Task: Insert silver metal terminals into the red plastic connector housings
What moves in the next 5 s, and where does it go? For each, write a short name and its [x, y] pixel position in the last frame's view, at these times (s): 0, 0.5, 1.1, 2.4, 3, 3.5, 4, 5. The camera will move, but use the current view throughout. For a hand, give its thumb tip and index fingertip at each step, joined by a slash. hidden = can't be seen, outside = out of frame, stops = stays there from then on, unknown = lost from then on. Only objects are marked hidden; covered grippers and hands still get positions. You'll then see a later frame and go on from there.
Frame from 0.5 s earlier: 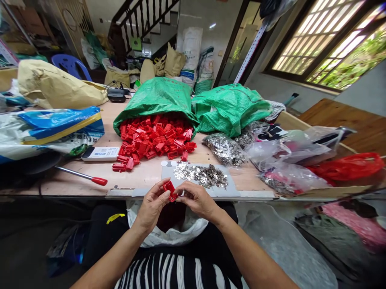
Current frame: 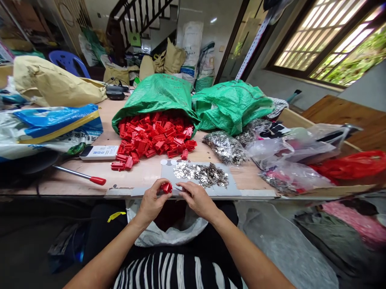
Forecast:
red plastic connector housing: [166, 188] [167, 188] [167, 189] [168, 200] hidden hidden hidden hidden
red plastic connector housing: [185, 155] [185, 155] [185, 155] [185, 155] [185, 155] [187, 153] [190, 153] [164, 198]
small yellow-handled metal pick: [180, 189] [176, 191] hidden [178, 197] hidden hidden hidden hidden
left hand: [171, 194]/[170, 183] [170, 193]/[172, 181] [170, 194]/[171, 183] [164, 194]/[168, 194] [172, 207]/[171, 205] [171, 206]/[171, 206] [173, 206]/[173, 206] [163, 196]/[164, 185]
right hand: [180, 192]/[174, 187] [179, 193]/[173, 193] [177, 193]/[173, 192] [176, 199]/[170, 196] [186, 170]/[185, 164] [187, 154]/[190, 156] [190, 154]/[193, 156] [187, 164]/[187, 165]

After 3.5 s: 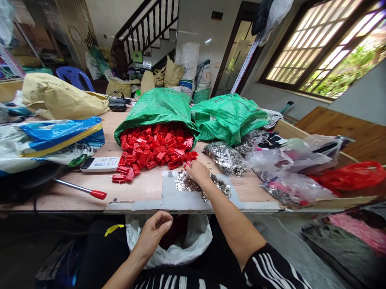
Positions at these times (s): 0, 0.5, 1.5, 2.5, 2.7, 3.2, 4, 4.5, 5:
red plastic connector housing: [188, 165] [191, 164] [165, 213] [169, 212] [170, 213] [170, 218] [176, 226] [175, 224] [171, 216]
left hand: [173, 221]/[173, 221] [175, 222]/[175, 222] [164, 210]/[165, 198] [172, 216]/[171, 205] [172, 217]/[172, 206] [172, 220]/[172, 208] [178, 229]/[181, 218] [176, 229]/[175, 216] [171, 221]/[167, 209]
right hand: [187, 165]/[191, 167] [190, 165]/[194, 167] [188, 175]/[188, 176] [179, 211]/[178, 213] [179, 212]/[177, 214] [180, 213]/[178, 217] [179, 223]/[183, 218] [185, 225]/[185, 217] [180, 211]/[180, 206]

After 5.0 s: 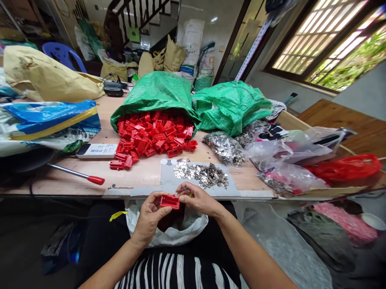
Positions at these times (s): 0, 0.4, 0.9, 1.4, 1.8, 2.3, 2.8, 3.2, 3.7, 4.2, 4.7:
red plastic connector housing: [170, 201] [166, 197] [164, 194] [166, 195] [168, 191] [168, 192] [170, 192] [169, 193] [166, 190] stops
silver metal terminal: hidden hidden hidden [180, 177] [175, 190] [174, 195] hidden hidden hidden hidden hidden
left hand: [171, 206]/[167, 195] [166, 201]/[163, 187] [160, 194]/[163, 186] [164, 194]/[165, 186] [167, 191]/[166, 181] [169, 193]/[168, 178] [172, 195]/[170, 181] [172, 196]/[170, 181] [172, 198]/[167, 184] [172, 195]/[174, 182] [170, 194]/[173, 183]
right hand: [179, 197]/[179, 193] [185, 178]/[184, 177] [185, 178]/[183, 177] [182, 178]/[182, 180] [176, 191]/[177, 194] [177, 197]/[176, 196] [177, 201]/[173, 200] [177, 201]/[173, 200] [182, 193]/[175, 187] [179, 195]/[175, 194] [180, 195]/[175, 194]

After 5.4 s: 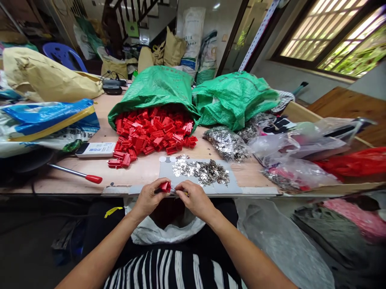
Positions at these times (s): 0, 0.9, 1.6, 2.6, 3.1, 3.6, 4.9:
red plastic connector housing: [165, 186] [168, 195] hidden hidden hidden hidden hidden
left hand: [168, 192]/[170, 182] [164, 191]/[164, 191] [169, 205]/[169, 203] [165, 199]/[166, 199] [161, 194]/[163, 188] [160, 194]/[162, 188] [165, 197]/[163, 189]
right hand: [178, 191]/[176, 191] [175, 198]/[168, 190] [181, 177]/[177, 176] [190, 145]/[188, 144] [175, 181]/[171, 179] [196, 163]/[195, 163] [189, 187]/[184, 184]

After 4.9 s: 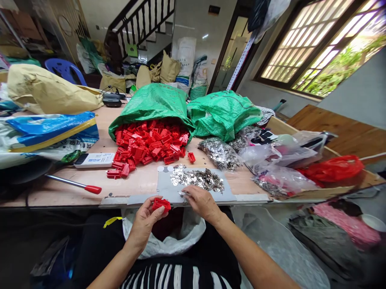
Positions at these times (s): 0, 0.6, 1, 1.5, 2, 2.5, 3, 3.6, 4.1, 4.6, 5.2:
red plastic connector housing: [160, 205] [162, 202] [164, 206] [164, 208] [165, 208] [168, 214] [170, 217] [161, 205] [160, 205] [160, 206] [161, 197]
small yellow-handled metal pick: hidden hidden hidden [177, 205] [178, 204] [182, 204] [183, 207] [184, 191] hidden hidden hidden
silver metal terminal: [182, 193] [173, 198] [171, 202] [171, 203] hidden hidden hidden hidden hidden hidden hidden
left hand: [164, 205]/[162, 198] [166, 206]/[163, 195] [168, 211]/[167, 197] [168, 212]/[167, 198] [167, 213]/[166, 200] [169, 218]/[171, 205] [172, 222]/[175, 209] [163, 209]/[162, 200] [162, 208]/[160, 200] [163, 208]/[161, 200] [165, 200]/[163, 192]
right hand: [186, 195]/[181, 193] [177, 198]/[175, 198] [173, 202]/[170, 203] [174, 204]/[168, 205] [177, 204]/[172, 203] [171, 211]/[178, 207] [177, 216]/[180, 210] [177, 196]/[178, 194] [177, 179]/[175, 180] [174, 181]/[174, 181] [174, 184]/[175, 183]

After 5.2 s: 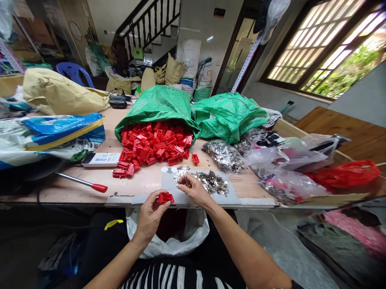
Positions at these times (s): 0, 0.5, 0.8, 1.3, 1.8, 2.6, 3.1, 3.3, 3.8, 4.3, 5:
red plastic connector housing: [165, 198] [169, 201] [167, 199] [167, 203] [170, 207] [167, 208] [168, 208] [167, 206] [170, 204] [166, 196] [167, 197]
silver metal terminal: [177, 184] [175, 195] [178, 195] [172, 204] hidden hidden hidden hidden hidden hidden hidden
left hand: [169, 201]/[167, 193] [172, 206]/[172, 192] [167, 201]/[165, 184] [169, 201]/[168, 187] [173, 207]/[175, 195] [171, 205]/[173, 196] [170, 204]/[172, 196] [169, 203]/[170, 193] [172, 208]/[170, 192] [171, 202]/[171, 191] [171, 202]/[172, 192]
right hand: [178, 186]/[179, 184] [173, 199]/[175, 197] [180, 195]/[178, 196] [176, 209]/[171, 208] [174, 218]/[171, 216] [176, 219]/[170, 218] [178, 217]/[172, 217] [177, 216]/[172, 216] [180, 206]/[180, 205] [178, 202]/[175, 201] [177, 203]/[173, 204]

